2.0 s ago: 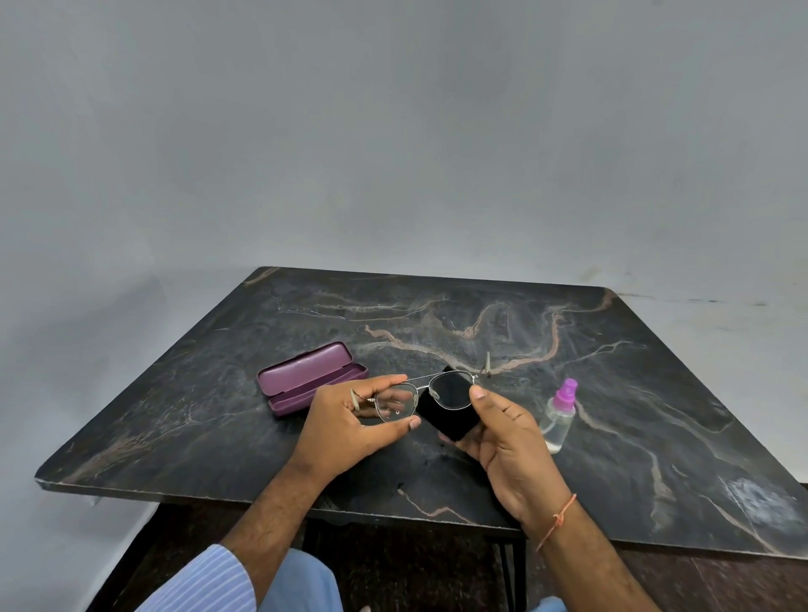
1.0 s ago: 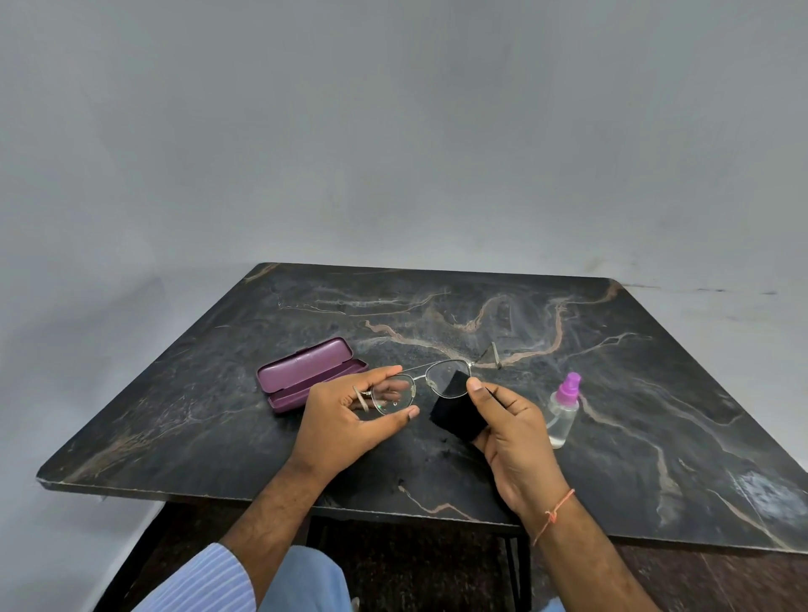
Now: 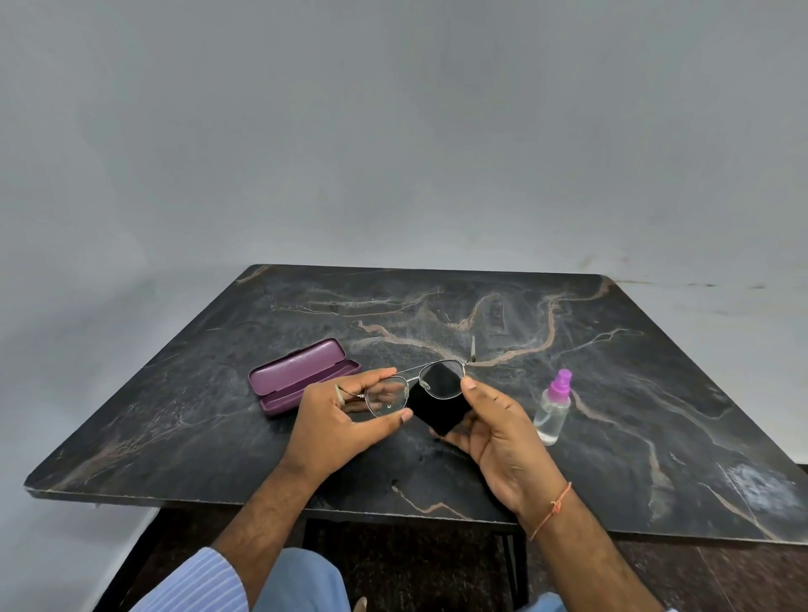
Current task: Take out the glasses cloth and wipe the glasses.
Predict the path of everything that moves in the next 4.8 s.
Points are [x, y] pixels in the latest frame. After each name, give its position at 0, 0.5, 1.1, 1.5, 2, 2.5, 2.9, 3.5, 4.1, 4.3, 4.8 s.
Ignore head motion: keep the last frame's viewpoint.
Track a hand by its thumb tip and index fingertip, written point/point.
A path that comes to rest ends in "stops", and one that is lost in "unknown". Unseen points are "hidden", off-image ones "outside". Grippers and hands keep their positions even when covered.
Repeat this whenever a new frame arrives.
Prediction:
metal-framed eyeglasses: [414, 384] [416, 384] [415, 385] [414, 384] [413, 383] [410, 382] [403, 378] [408, 387] [397, 386] [396, 387] [402, 384]
black cleaning cloth: [438, 401] [440, 403] [450, 407] [442, 405] [444, 409] [447, 410] [451, 410] [422, 378] [401, 378] [393, 386] [389, 391]
right hand: [461, 384]/[439, 384] [463, 385]/[443, 382] [463, 387]/[448, 383] [462, 384]/[440, 385] [461, 386]/[441, 385] [459, 386]/[443, 386] [452, 383]/[445, 385] [425, 383]/[424, 365] [397, 402]/[391, 383] [395, 405]/[387, 389] [394, 414]/[386, 395]

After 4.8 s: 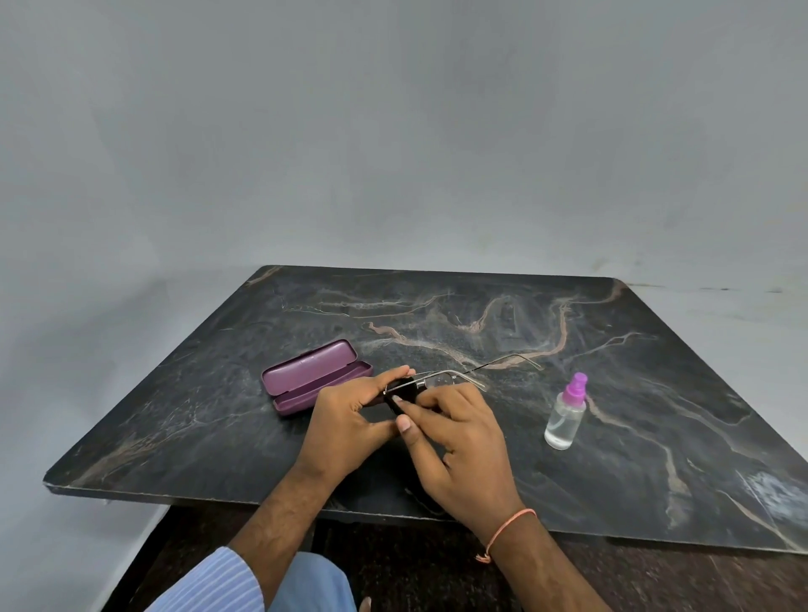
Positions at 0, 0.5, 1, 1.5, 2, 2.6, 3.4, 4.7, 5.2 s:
black cleaning cloth: [403, 392] [406, 393] [411, 395] [406, 396] [412, 392] [416, 388] [458, 393] [438, 395] [437, 401]
left hand: [408, 412]/[402, 363] [412, 413]/[403, 364] [412, 414]/[402, 364] [413, 415]/[407, 365] [414, 417]/[406, 366] [416, 418]/[410, 369] [424, 422]/[407, 366] [426, 423]/[419, 368] [424, 420]/[410, 368]
right hand: [407, 416]/[399, 396] [415, 410]/[407, 397] [418, 407]/[415, 404] [421, 403]/[418, 399] [420, 403]/[413, 392] [419, 401]/[412, 391] [473, 386]/[466, 388] [441, 396]/[430, 386] [440, 400]/[433, 397]

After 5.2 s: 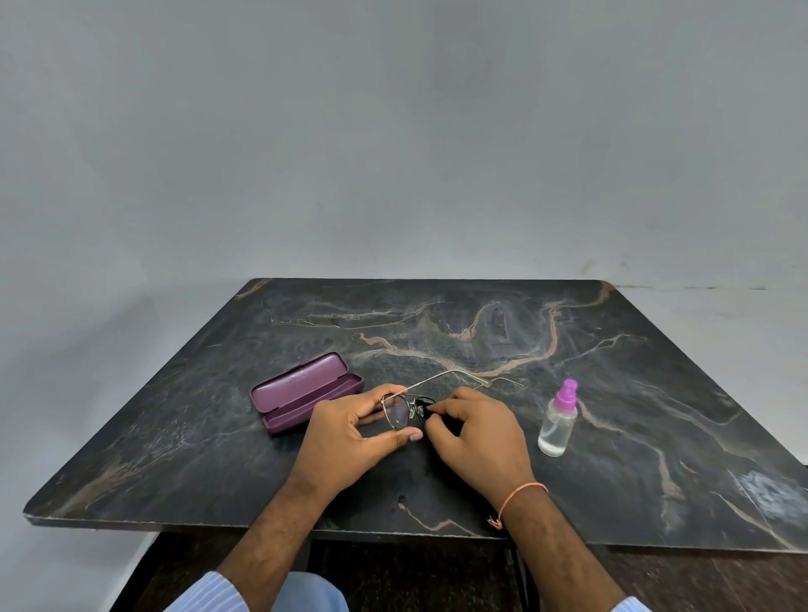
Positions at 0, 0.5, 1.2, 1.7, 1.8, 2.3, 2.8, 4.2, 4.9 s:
metal-framed eyeglasses: [412, 406] [407, 400] [395, 377] [407, 380] [407, 379] [406, 375] [405, 374] [425, 377] [428, 379]
black cleaning cloth: [429, 413] [431, 411] [445, 400] [426, 379] [421, 378] [414, 387] [398, 398] [408, 406] [421, 399]
left hand: [417, 432]/[401, 380] [413, 427]/[397, 378] [395, 407]/[373, 362] [404, 418]/[387, 367] [403, 418]/[386, 365] [400, 413]/[383, 358] [397, 414]/[383, 364] [406, 421]/[398, 366] [412, 427]/[400, 368]
right hand: [432, 412]/[425, 408] [431, 412]/[425, 401] [455, 396]/[443, 399] [452, 380]/[431, 373] [453, 379]/[427, 373] [450, 374]/[418, 377] [450, 371]/[402, 390] [473, 370]/[408, 400] [466, 366]/[413, 388]

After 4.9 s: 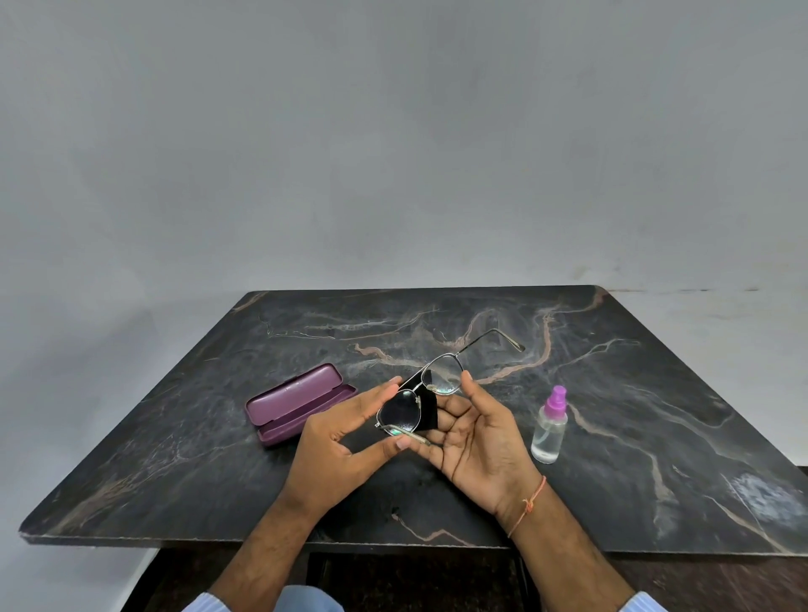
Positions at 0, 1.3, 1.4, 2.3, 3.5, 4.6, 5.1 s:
metal-framed eyeglasses: [419, 389] [408, 382] [413, 389] [403, 395] [396, 390] stops
black cleaning cloth: [413, 409] [438, 387] [441, 384] [423, 400] [439, 407] [425, 398] [419, 396]
left hand: [404, 437]/[391, 379] [388, 427]/[380, 378] [391, 430]/[385, 381] [395, 426]/[378, 374] [380, 418]/[374, 374] stops
right hand: [456, 375]/[405, 398] [464, 375]/[441, 376] [468, 372]/[444, 373] [444, 393]/[430, 391] [441, 393]/[428, 392] [442, 391]/[424, 389] [439, 391]/[416, 388]

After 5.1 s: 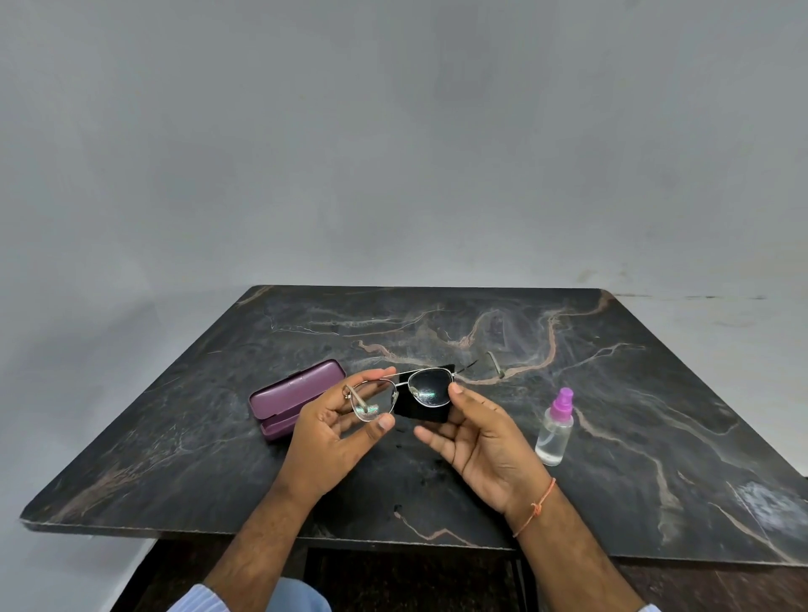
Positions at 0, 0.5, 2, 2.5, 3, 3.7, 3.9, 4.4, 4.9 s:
black cleaning cloth: [424, 394] [419, 390] [454, 400] [377, 399] [378, 399] [369, 401] [371, 395] [374, 399] [380, 402]
right hand: [444, 390]/[421, 386] [445, 388]/[421, 390] [473, 393]/[457, 390] [376, 422]/[375, 405] [388, 423]/[387, 409] [376, 424]/[370, 407] [382, 418]/[374, 398] [386, 413]/[386, 421] [394, 409]/[398, 425]

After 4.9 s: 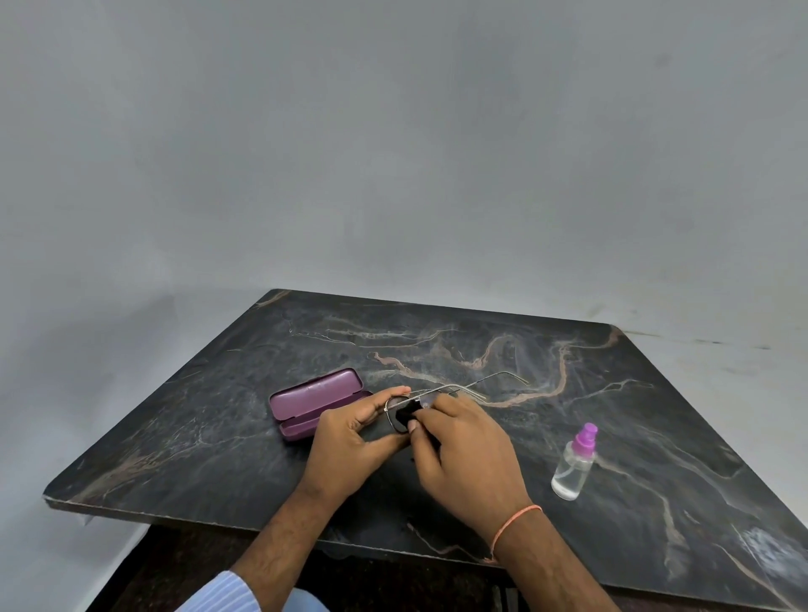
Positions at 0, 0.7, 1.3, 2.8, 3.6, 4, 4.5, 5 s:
metal-framed eyeglasses: [420, 400] [421, 403] [421, 403] [411, 396] [399, 395] [406, 396] [409, 396] [404, 391]
black cleaning cloth: [407, 414] [409, 421] [408, 416] [444, 499] stops
left hand: [410, 430]/[401, 383] [414, 437]/[406, 386] [410, 436]/[405, 386] [401, 424]/[392, 385] [402, 422]/[391, 379] [401, 419]/[391, 378] [401, 419]/[390, 377] [395, 415]/[384, 375]
right hand: [417, 422]/[419, 438] [421, 424]/[423, 438] [419, 426]/[415, 435] [485, 420]/[505, 370] [409, 438]/[411, 378] [422, 418]/[451, 346] [433, 414]/[457, 349] [427, 417]/[447, 370]

